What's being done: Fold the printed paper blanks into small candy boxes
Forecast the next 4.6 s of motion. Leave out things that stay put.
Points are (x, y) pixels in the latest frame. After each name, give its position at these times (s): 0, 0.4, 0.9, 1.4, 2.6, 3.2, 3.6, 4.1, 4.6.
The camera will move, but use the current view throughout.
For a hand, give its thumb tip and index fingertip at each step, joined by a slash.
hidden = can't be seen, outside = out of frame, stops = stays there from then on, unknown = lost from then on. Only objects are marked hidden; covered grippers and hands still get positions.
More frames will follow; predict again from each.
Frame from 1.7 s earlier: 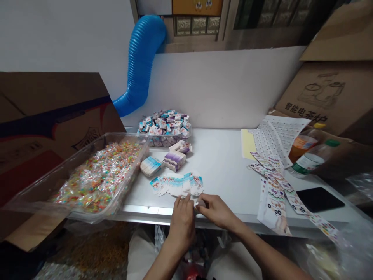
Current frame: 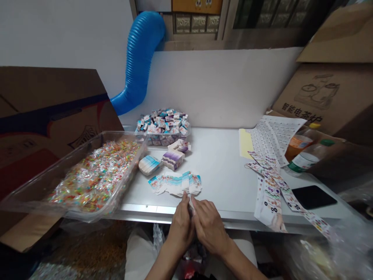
blue and white paper box blank: (195, 184) (195, 184) (195, 184) (196, 183) (200, 194) (194, 198) (194, 206) (195, 210) (196, 215)
left hand: (192, 216)/(189, 196) (194, 221)/(191, 200) (200, 225)/(195, 207) (193, 209)/(194, 198) (195, 210)/(199, 191) (194, 206)/(191, 193) (197, 214)/(192, 194) (195, 216)/(191, 194) (199, 225)/(195, 199)
right hand: (195, 212)/(188, 197) (197, 219)/(187, 207) (196, 196)/(194, 177) (201, 188)/(199, 190) (203, 198)/(205, 203) (199, 202)/(193, 197) (198, 204)/(192, 194) (199, 204)/(189, 202) (203, 221)/(193, 205)

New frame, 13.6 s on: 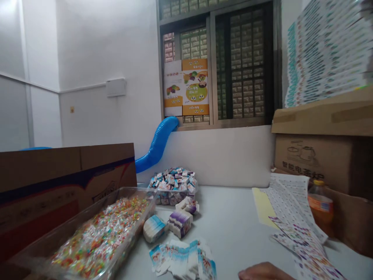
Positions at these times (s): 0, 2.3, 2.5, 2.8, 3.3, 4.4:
blue and white paper box blank: (160, 259) (160, 259) (160, 259) (160, 259) (161, 253) outside

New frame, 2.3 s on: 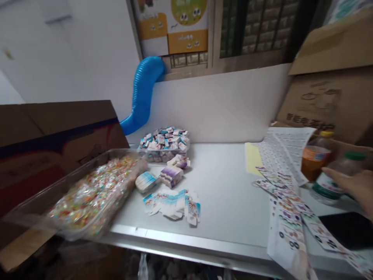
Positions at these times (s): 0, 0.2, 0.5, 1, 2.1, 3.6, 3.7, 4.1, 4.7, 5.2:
blue and white paper box blank: (152, 204) (152, 204) (152, 204) (152, 199) (175, 260) (183, 277) (183, 276) (181, 271) (178, 273) hidden

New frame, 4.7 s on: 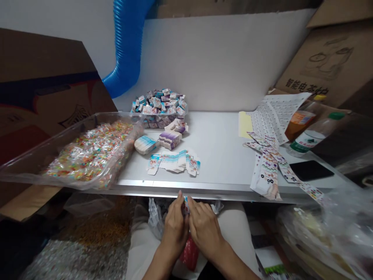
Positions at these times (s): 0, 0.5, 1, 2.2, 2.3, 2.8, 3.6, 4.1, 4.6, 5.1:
blue and white paper box blank: (154, 165) (154, 165) (154, 165) (154, 161) (153, 160) (173, 174) (184, 191) (188, 196) (186, 191) (193, 194)
left hand: (185, 214)/(184, 196) (181, 218)/(184, 205) (166, 228)/(166, 217) (154, 170)/(152, 165) (151, 169)/(154, 165) (163, 174)/(167, 173) (184, 193)/(181, 181) (180, 206)/(187, 190) (186, 200)/(187, 188) (189, 203)/(192, 191)
right hand: (192, 215)/(185, 197) (185, 225)/(184, 215) (193, 196)/(188, 198) (166, 181)/(162, 182) (170, 184)/(165, 185) (185, 172)/(185, 166) (188, 180)/(188, 187) (191, 193)/(186, 194) (193, 195)/(187, 189) (194, 196)/(191, 187)

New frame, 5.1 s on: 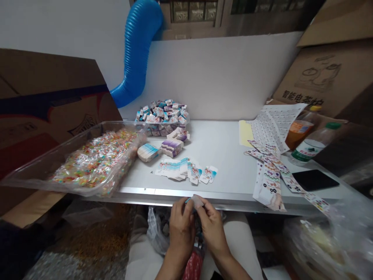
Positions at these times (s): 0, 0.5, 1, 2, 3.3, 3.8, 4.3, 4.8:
blue and white paper box blank: (208, 174) (208, 174) (208, 174) (208, 175) (206, 208) (200, 208) (195, 206) (193, 212)
left hand: (191, 213)/(194, 200) (191, 217)/(190, 200) (190, 219)/(190, 200) (192, 225)/(186, 209) (196, 224)/(201, 204) (198, 222)/(193, 200) (198, 223)/(197, 204) (192, 223)/(191, 205)
right hand: (196, 204)/(193, 196) (197, 207)/(190, 195) (198, 219)/(192, 202) (206, 184)/(208, 169) (204, 211)/(208, 216) (206, 210)/(196, 202) (199, 212)/(193, 200) (200, 218)/(192, 205)

